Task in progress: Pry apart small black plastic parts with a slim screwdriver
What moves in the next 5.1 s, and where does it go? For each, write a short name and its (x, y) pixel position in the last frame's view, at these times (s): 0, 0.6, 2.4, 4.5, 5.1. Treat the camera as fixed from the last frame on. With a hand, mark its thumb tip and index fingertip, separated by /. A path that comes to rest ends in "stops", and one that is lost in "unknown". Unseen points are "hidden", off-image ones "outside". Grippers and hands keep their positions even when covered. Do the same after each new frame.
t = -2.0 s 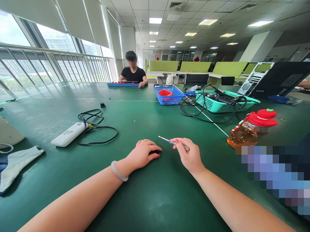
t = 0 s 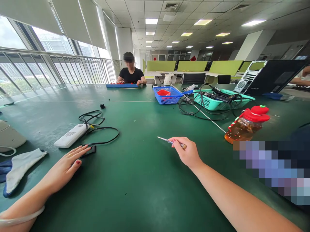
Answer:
black plastic block: (82, 161) (83, 162) hidden (107, 166) (158, 146)
black plastic frame: (91, 150) (87, 159) hidden hidden hidden
right hand: (174, 140)/(168, 142) (174, 140)/(168, 142) (173, 140)/(167, 142) (167, 143)/(165, 144) (165, 147)/(161, 143)

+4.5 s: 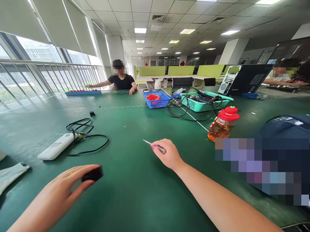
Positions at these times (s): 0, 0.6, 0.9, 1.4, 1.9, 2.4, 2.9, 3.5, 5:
slim screwdriver: (155, 146) (152, 146) (152, 162) (147, 168) (147, 170) (149, 166) (150, 162) (157, 146) (155, 154)
black plastic block: (93, 175) (146, 150) (143, 151) (142, 153) (142, 153) (142, 152) (140, 151) (143, 151) (143, 152)
left hand: (92, 177)/(97, 166) (146, 155)/(149, 145) (144, 155)/(146, 147) (143, 156)/(146, 148) (143, 155)/(146, 148) (142, 155)/(145, 146) (142, 155)/(145, 145) (142, 155)/(143, 141) (142, 157)/(146, 143)
right hand: (153, 147)/(151, 148) (152, 151)/(148, 147) (148, 161)/(150, 166) (143, 167)/(145, 171) (143, 169)/(146, 174) (144, 165)/(148, 170) (145, 163)/(149, 167) (153, 146)/(155, 148) (150, 151)/(153, 158)

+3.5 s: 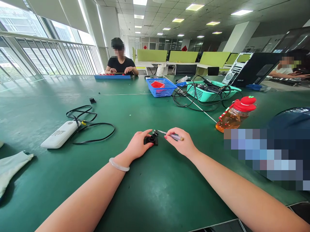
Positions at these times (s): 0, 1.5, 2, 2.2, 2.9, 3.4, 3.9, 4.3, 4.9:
slim screwdriver: (170, 135) (170, 144) (172, 133) (170, 131) (166, 137) (172, 132) stops
black plastic frame: (147, 138) (147, 138) (146, 132) (145, 135) (141, 138) (138, 139) (135, 139) hidden hidden
left hand: (151, 144)/(152, 130) (152, 146)/(155, 132) (147, 135)/(149, 129) (143, 137)/(147, 132) (154, 146)/(153, 136) (169, 155)/(168, 142) (158, 141)/(162, 137) (153, 140)/(157, 139) (154, 141)/(159, 140)
right hand: (166, 135)/(167, 138) (165, 140)/(167, 147) (170, 134)/(168, 135) (168, 134)/(166, 132) (166, 138)/(161, 137) (172, 133)/(167, 132) stops

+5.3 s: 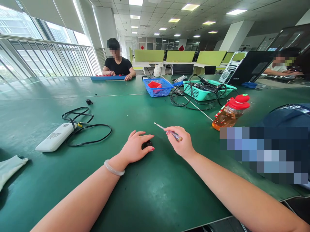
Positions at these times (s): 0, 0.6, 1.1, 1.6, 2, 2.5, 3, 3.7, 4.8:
slim screwdriver: (168, 131) (169, 130) (169, 131) (166, 132) (170, 140) (171, 138) (170, 138) (169, 140) (163, 160)
black plastic block: (146, 145) (148, 145) (151, 145) (148, 147) (149, 145) (84, 180) (60, 187) (112, 186) (148, 144)
left hand: (152, 147)/(154, 136) (146, 142)/(152, 131) (150, 148)/(158, 136) (151, 152)/(156, 137) (149, 147)/(155, 143) (79, 186)/(91, 171) (58, 188)/(65, 176) (109, 191)/(116, 178) (150, 147)/(153, 140)
right hand: (169, 133)/(164, 132) (170, 132)/(165, 131) (170, 133)/(164, 132) (168, 134)/(163, 134) (166, 133)/(172, 144) (169, 130)/(170, 141) (166, 131)/(170, 142) (163, 135)/(167, 144) (153, 160)/(159, 162)

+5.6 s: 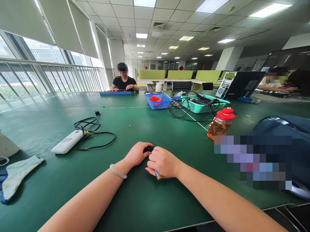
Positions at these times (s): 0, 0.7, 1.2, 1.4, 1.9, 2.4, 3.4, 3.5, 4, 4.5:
slim screwdriver: (155, 167) (158, 159) (165, 146) (165, 143) (165, 141) (165, 144) (159, 154) (160, 152) (162, 146) (162, 146)
small black plastic insert: hidden hidden (150, 142) (150, 142) (156, 140) (161, 138) stops
left hand: (148, 152)/(153, 147) (149, 152)/(153, 143) (150, 152)/(151, 140) (150, 153)/(151, 138) (150, 153)/(151, 137) (149, 154)/(152, 140) (152, 154)/(154, 146) stops
right hand: (147, 167)/(153, 167) (151, 157)/(156, 161) (159, 142)/(160, 149) (163, 136)/(163, 145) (163, 134)/(164, 140) (160, 139)/(162, 147) (153, 153)/(154, 158) (154, 150)/(156, 156) (155, 144)/(156, 150) (155, 145)/(156, 150)

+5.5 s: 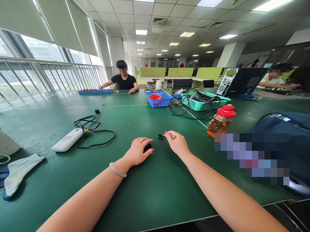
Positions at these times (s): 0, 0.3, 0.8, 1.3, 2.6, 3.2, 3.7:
slim screwdriver: (169, 135) (164, 139) (170, 137) (167, 137) stops
black plastic block: (147, 148) (150, 148) (131, 157) (107, 169) (73, 174) (74, 173) (71, 169)
small black plastic insert: (160, 137) (155, 144) hidden hidden hidden hidden hidden
left hand: (152, 149)/(153, 140) (153, 153)/(154, 141) (159, 158)/(161, 153) (104, 175)/(109, 175) unknown

